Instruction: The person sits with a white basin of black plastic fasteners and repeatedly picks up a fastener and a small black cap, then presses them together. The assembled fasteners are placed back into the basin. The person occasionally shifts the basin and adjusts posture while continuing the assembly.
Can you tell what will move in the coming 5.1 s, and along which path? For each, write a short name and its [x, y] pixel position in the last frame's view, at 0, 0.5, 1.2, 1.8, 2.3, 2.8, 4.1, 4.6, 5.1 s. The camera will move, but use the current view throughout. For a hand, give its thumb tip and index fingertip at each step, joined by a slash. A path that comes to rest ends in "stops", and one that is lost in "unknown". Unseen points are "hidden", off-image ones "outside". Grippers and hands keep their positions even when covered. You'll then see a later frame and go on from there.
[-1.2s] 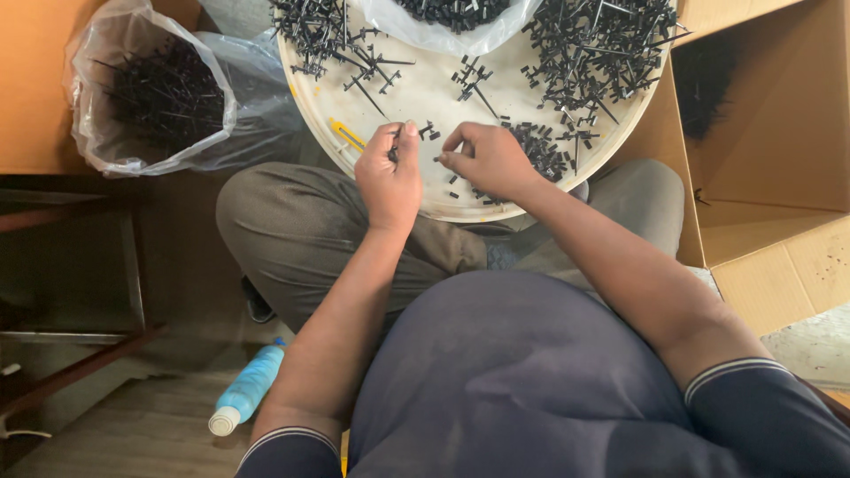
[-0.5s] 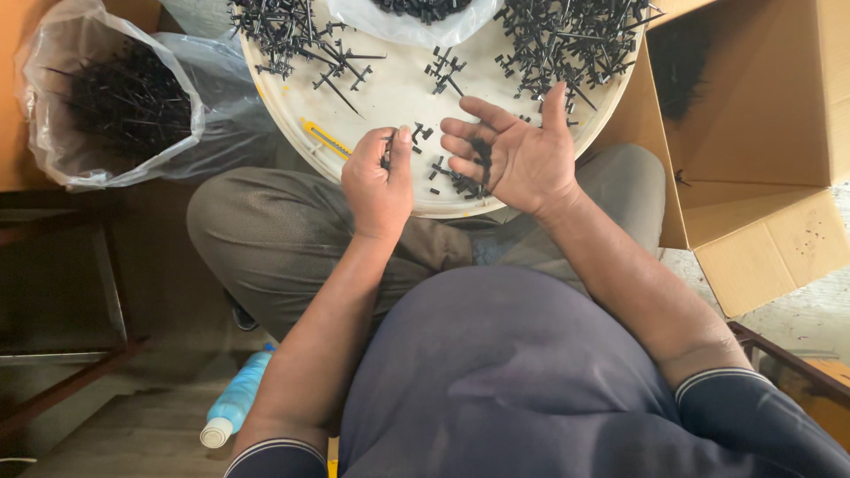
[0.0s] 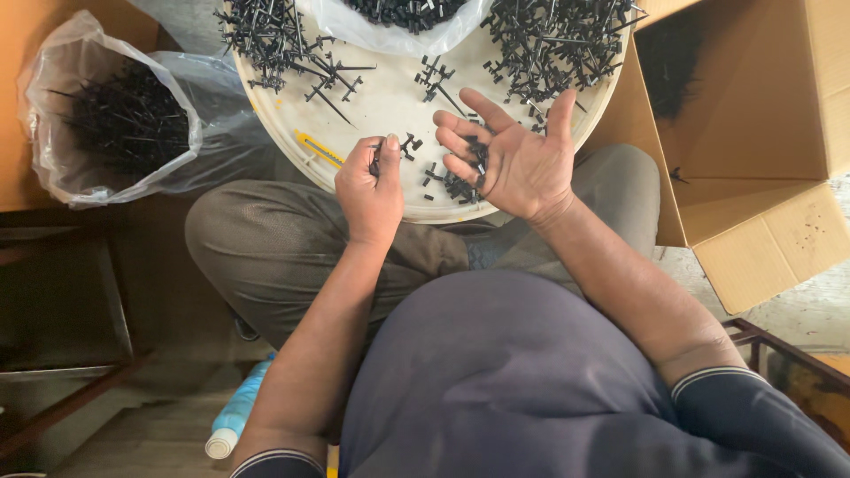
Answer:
black branched plastic fastener stem: [400, 147] [404, 149] [443, 151] [446, 149] [452, 141] [451, 144] [409, 163] [375, 151] hidden
handful of small black caps: [478, 155] [487, 152] [482, 169] [479, 181] [477, 175] [477, 181] hidden [478, 183] hidden
left hand: [393, 138]/[395, 149] [399, 139]/[398, 150] [441, 156]/[431, 156] [450, 163]/[414, 152] [447, 173]/[418, 148] [432, 154]/[417, 132] [414, 153]/[424, 167] [380, 141]/[386, 142] [291, 71]/[265, 72]
right hand: [576, 89]/[462, 93] [590, 83]/[477, 85] [456, 151]/[453, 159] [467, 148]/[465, 156] [472, 143]/[468, 151] [468, 145]/[467, 155] [469, 159]/[464, 155] [481, 155]/[474, 155] [511, 157]/[507, 151]

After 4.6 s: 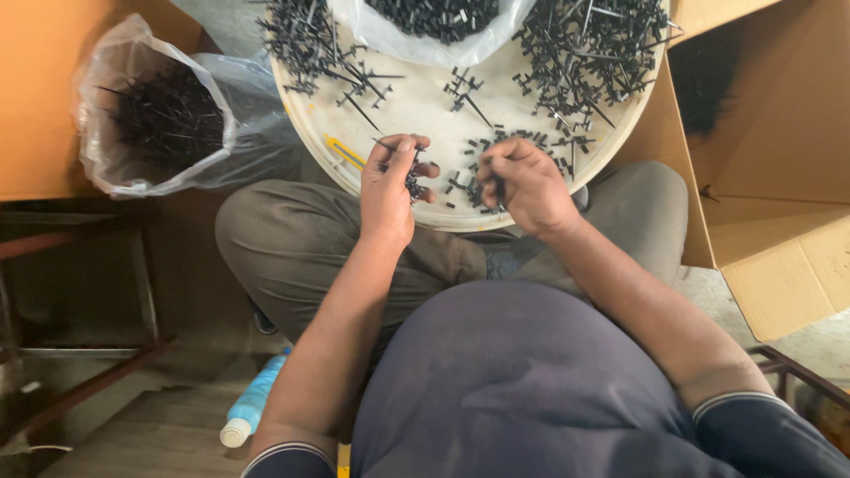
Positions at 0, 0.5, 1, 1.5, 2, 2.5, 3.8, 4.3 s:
yellow utility knife: [349, 154] [349, 154] [349, 154] [349, 154] [349, 154] [417, 166] [496, 215] [506, 217]
small black plastic cap: hidden hidden hidden hidden hidden hidden [466, 227] [483, 233]
left hand: [403, 142]/[410, 144] [322, 71]/[297, 71] [348, 151]/[335, 142] [426, 167]/[437, 171] [379, 166]/[390, 176] [354, 158]/[365, 169] [454, 222]/[469, 226] [471, 224]/[483, 229]
right hand: [503, 160]/[496, 160] [533, 164]/[528, 158] [439, 177]/[434, 164] [437, 176]/[440, 168] [416, 179]/[412, 160] [424, 179]/[423, 166] [503, 224]/[479, 205] [482, 261]/[488, 218]

